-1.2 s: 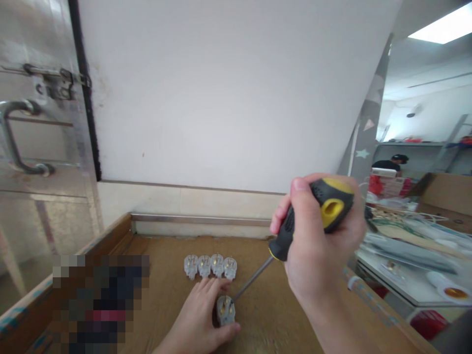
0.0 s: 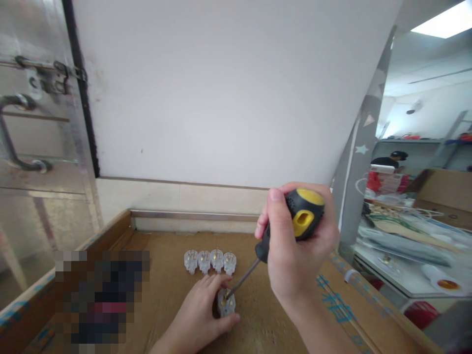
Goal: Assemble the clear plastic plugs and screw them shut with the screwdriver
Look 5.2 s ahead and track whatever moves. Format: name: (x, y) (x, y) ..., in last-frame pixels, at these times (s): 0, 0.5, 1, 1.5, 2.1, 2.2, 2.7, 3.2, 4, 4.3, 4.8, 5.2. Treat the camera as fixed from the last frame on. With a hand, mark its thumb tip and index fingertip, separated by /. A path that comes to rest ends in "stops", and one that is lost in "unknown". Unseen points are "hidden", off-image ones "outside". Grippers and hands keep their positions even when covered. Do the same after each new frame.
black and yellow screwdriver: (268, 246) (247, 221) (243, 238) (241, 233) (248, 235) (246, 234) (245, 238) (246, 238) (248, 242) (260, 245) (252, 240) (252, 241)
left hand: (232, 319)/(234, 284) (232, 315)/(233, 285) (230, 308)/(233, 291) (230, 297)/(234, 294) (231, 294)/(232, 297) (231, 296)/(232, 296) (233, 305)/(233, 281) (232, 320)/(234, 287) (229, 309)/(233, 291) (228, 302)/(233, 294) (229, 310)/(233, 291) (230, 308)/(232, 292)
right hand: (270, 192)/(279, 201) (257, 171)/(251, 172) (229, 189)/(231, 189) (226, 193)/(230, 187) (232, 189)/(238, 186) (234, 191)/(232, 187) (227, 195)/(238, 186) (234, 199)/(226, 187) (233, 199)/(242, 187) (249, 198)/(251, 186) (236, 188)/(241, 174) (235, 186)/(241, 182)

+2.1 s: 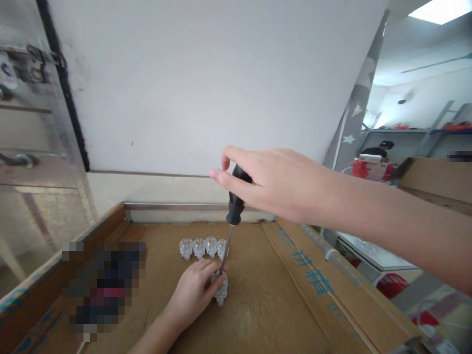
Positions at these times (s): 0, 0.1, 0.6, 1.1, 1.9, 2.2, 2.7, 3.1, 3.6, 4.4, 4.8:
black and yellow screwdriver: (232, 219) (231, 219) (230, 222) (230, 222) (233, 225) (243, 227) (236, 223) (236, 224) (231, 223) (236, 221) (238, 218)
left hand: (222, 275)/(224, 277) (223, 277)/(224, 277) (224, 284)/(225, 264) (223, 297)/(226, 269) (221, 288)/(225, 272) (220, 281)/(224, 275) (221, 289)/(224, 273) (222, 287)/(224, 273) (220, 282)/(224, 274) stops
right hand: (217, 177)/(224, 175) (219, 180)/(218, 176) (212, 183)/(225, 175) (219, 187)/(213, 176) (218, 187)/(228, 176) (233, 186)/(237, 175) (220, 177)/(226, 163) (219, 174)/(227, 171) (212, 176)/(213, 163) (219, 168)/(228, 169) (223, 171)/(226, 163)

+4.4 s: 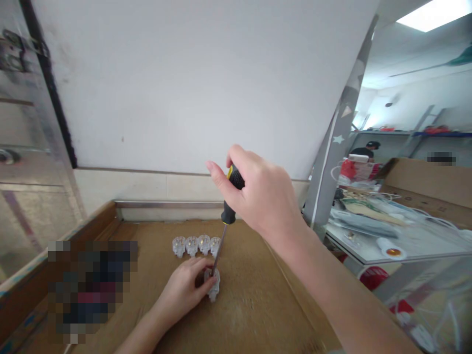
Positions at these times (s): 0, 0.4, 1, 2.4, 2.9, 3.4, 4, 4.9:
black and yellow screwdriver: (228, 218) (230, 216) (227, 218) (232, 219) (264, 248) (285, 268) (258, 274) (269, 276)
clear plastic plug: (212, 282) (214, 282) (213, 282) (212, 280) (216, 281) (236, 257) (230, 250) (226, 249)
left hand: (214, 278)/(217, 269) (214, 278)/(218, 268) (214, 277)/(217, 268) (215, 288)/(218, 269) (221, 293)/(222, 271) (241, 262)/(241, 254) (211, 240)/(209, 233) (199, 246)/(198, 235)
right hand: (211, 166)/(221, 167) (216, 169)/(218, 161) (219, 170)/(224, 164) (235, 177)/(223, 163) unknown

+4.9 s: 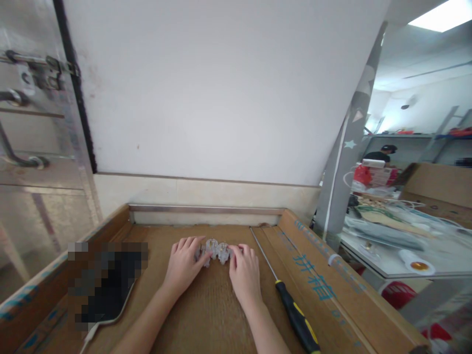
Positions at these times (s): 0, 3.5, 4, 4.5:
black and yellow screwdriver: (280, 285) (318, 248) (256, 242) (246, 229)
clear plastic plug: (234, 256) (273, 282) stops
clear plastic plug: (203, 255) (235, 259) stops
clear plastic plug: (212, 248) (247, 264) stops
clear plastic plug: (223, 253) (261, 268) stops
left hand: (207, 251)/(206, 240) (209, 286)/(207, 262) stops
right hand: (236, 255)/(228, 248) (344, 222)/(373, 230) (265, 215)/(279, 213) (250, 198)/(260, 193)

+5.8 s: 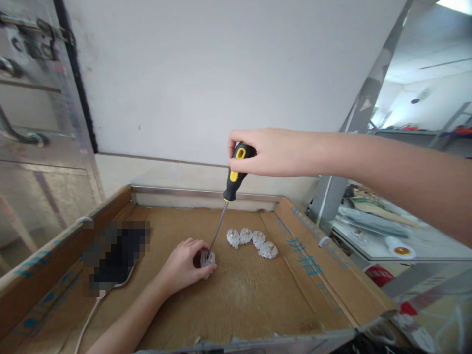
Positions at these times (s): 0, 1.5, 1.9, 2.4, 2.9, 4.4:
black and yellow screwdriver: (229, 196) (226, 199) (221, 199) (223, 200) (220, 199) (210, 192)
left hand: (213, 264)/(208, 255) (211, 263)/(211, 255) (211, 260)/(212, 252) (211, 262)/(212, 253) (212, 256)/(211, 254) (211, 246)/(211, 246)
right hand: (231, 165)/(233, 161) (218, 166)/(210, 164) (220, 175)/(212, 170) (216, 169)/(215, 170) (212, 168)/(208, 168) unknown

